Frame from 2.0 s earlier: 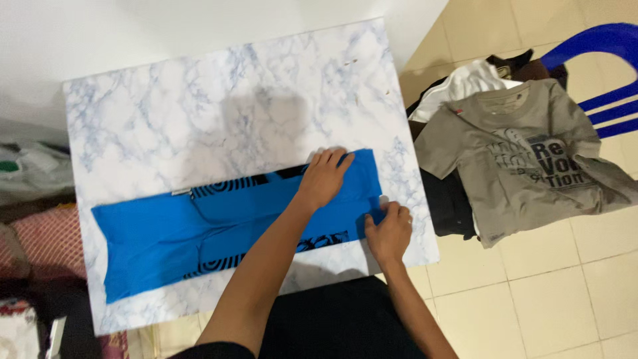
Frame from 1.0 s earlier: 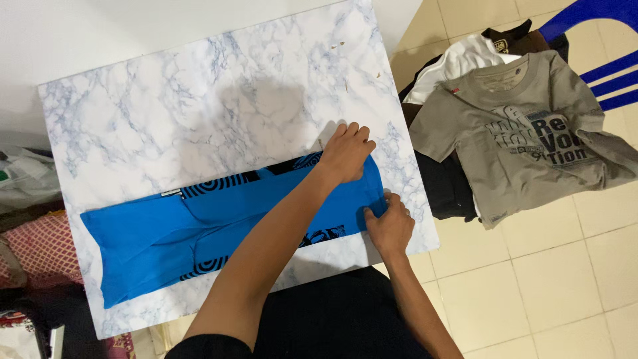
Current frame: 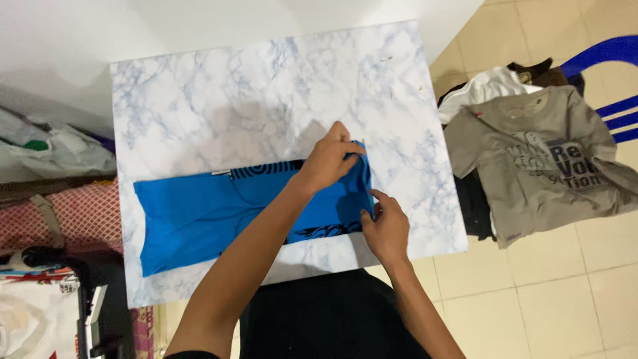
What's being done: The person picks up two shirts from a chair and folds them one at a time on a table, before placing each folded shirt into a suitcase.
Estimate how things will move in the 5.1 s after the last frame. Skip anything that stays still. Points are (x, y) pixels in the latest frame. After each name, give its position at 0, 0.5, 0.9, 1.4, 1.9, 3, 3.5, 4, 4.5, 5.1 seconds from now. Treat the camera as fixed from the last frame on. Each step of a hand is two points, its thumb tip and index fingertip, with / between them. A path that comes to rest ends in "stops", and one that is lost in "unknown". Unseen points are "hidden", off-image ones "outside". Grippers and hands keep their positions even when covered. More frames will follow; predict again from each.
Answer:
blue T-shirt with black print: (251, 209) (243, 214) (247, 211) (242, 214) (244, 213) (251, 215) (248, 215) (266, 167) stops
left hand: (355, 159)/(362, 153) (308, 182)/(302, 155) (297, 202)/(289, 167) (261, 213)/(250, 178) (240, 219)/(232, 183) (235, 217)/(228, 182) (250, 207)/(240, 178) (250, 206)/(242, 178) (262, 181)/(253, 152) (271, 152)/(261, 124)
right hand: (363, 213)/(371, 192) (306, 224)/(307, 198) (291, 235)/(281, 215) (265, 246)/(256, 226) (238, 236)/(240, 222) (315, 171)/(319, 166) (273, 185)/(283, 160) (273, 186)/(290, 158) (283, 171)/(297, 147) (292, 142)/(307, 117)

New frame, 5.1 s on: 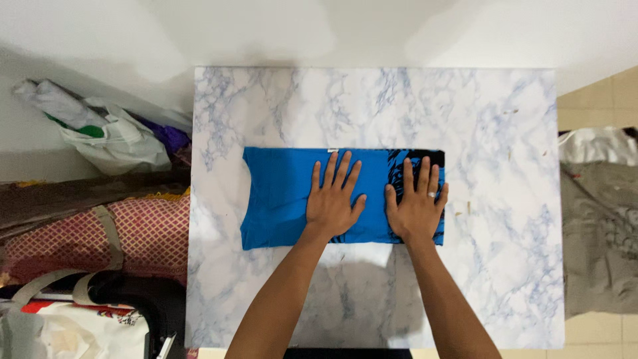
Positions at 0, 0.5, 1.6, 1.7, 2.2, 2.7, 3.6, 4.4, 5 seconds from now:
blue T-shirt with black print: (344, 196) (344, 196) (386, 245) (398, 252) (352, 253) (345, 252) (348, 241) (354, 237) (353, 238)
left hand: (365, 196)/(357, 161) (366, 204)/(358, 171) (465, 192)/(472, 189) (461, 193)/(476, 186) (312, 222)/(312, 203) (303, 223)/(291, 199) (334, 207)/(330, 191) (351, 229)/(340, 194) (360, 266)/(342, 228)
right hand: (388, 186)/(409, 160) (391, 195)/(409, 169) (493, 270)/(499, 267) (499, 278)/(512, 269) (331, 320)/(331, 300) (332, 276)/(342, 258) (358, 227)/(375, 193) (362, 215)/(386, 179) (366, 247)/(385, 215)

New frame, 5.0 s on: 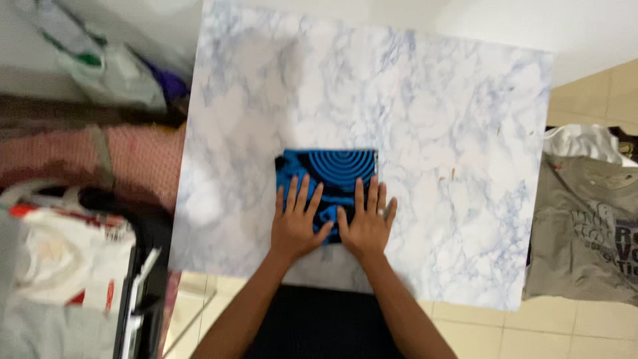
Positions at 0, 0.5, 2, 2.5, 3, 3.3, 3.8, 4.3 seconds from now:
blue T-shirt with black print: (329, 195) (322, 218) (356, 199) stops
left hand: (331, 222)/(319, 184) (320, 240)/(306, 214) (304, 246)/(312, 232) (348, 220)/(344, 186) (350, 220)/(346, 186) (351, 220)/(346, 187) (350, 221)/(344, 188) (320, 227)/(301, 200)
right hand: (340, 209)/(361, 180) (352, 229)/(382, 205) (375, 263)/(376, 242) (364, 210)/(379, 183) (366, 210)/(381, 184) (365, 211)/(381, 183) (365, 209)/(379, 182) (332, 211)/(335, 179)

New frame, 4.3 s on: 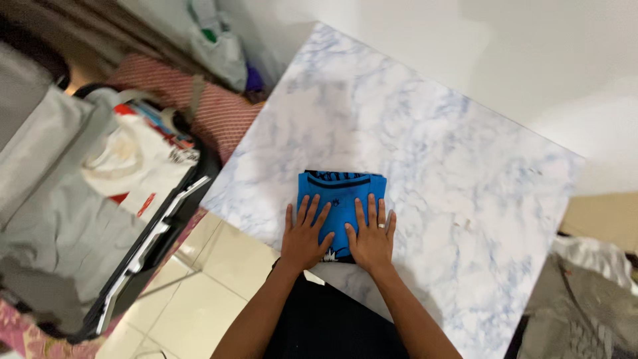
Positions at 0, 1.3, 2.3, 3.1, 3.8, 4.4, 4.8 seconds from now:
blue T-shirt with black print: (341, 215) (301, 205) (248, 187) (129, 173) (154, 165) (149, 156) (149, 156)
left hand: (333, 234)/(327, 204) (271, 208)/(247, 169) (209, 225)/(189, 169) (134, 217)/(78, 177) (168, 210)/(121, 180) (155, 182)/(116, 162) (170, 160)/(146, 138)
right hand: (347, 226)/(359, 200) (340, 200)/(349, 187) (290, 179)/(282, 151) (155, 167)/(115, 118) (181, 159)/(139, 117) (148, 157)/(130, 123) (164, 148)/(157, 115)

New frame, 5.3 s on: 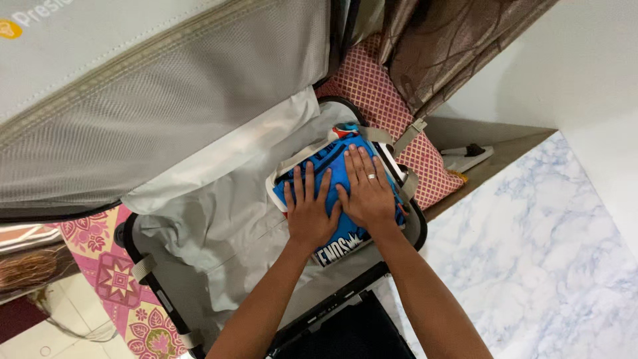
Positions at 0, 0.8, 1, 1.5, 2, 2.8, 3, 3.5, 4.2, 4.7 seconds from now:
left hand: (339, 201)/(327, 170) (338, 197)/(326, 166) (338, 199)/(326, 167) (347, 208)/(344, 173) (404, 221)/(413, 193) (487, 319)/(495, 287) (476, 338)/(482, 306) (469, 352)/(478, 325) (484, 353)/(508, 333) (483, 351)/(502, 324)
right hand: (338, 183)/(349, 151) (337, 182)/(347, 148) (338, 187)/(349, 152) (372, 212)/(387, 177) (446, 260)/(472, 232) (523, 351)/(555, 336) outside/(554, 354) outside outside outside

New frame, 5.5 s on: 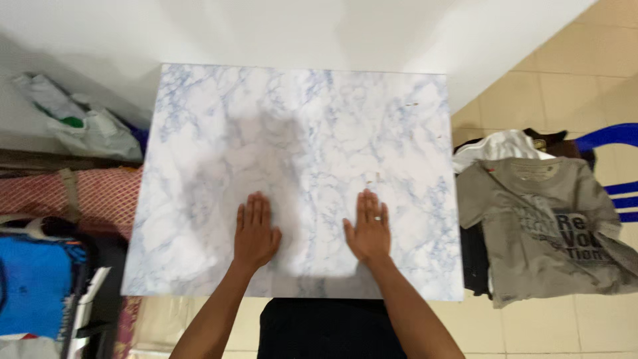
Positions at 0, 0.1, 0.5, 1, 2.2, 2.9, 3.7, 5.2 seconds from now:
grey-khaki Revolution T-shirt: (543, 227) (543, 227) (543, 227) (543, 227) (538, 209) (555, 202) (614, 215) (380, 187)
left hand: (278, 224)/(266, 195) (282, 228)/(272, 198) (351, 219)/(338, 193) (406, 204)/(395, 179) (474, 175)/(472, 159) (503, 147)/(499, 146) (580, 119)/(569, 122) (331, 128)/(333, 112)
right hand: (344, 218)/(362, 192) (348, 219)/(366, 192) (417, 218)/(428, 189) (473, 206)/(484, 181) (564, 164)/(566, 155) (623, 181)/(630, 182) outside (304, 266)/(290, 228)

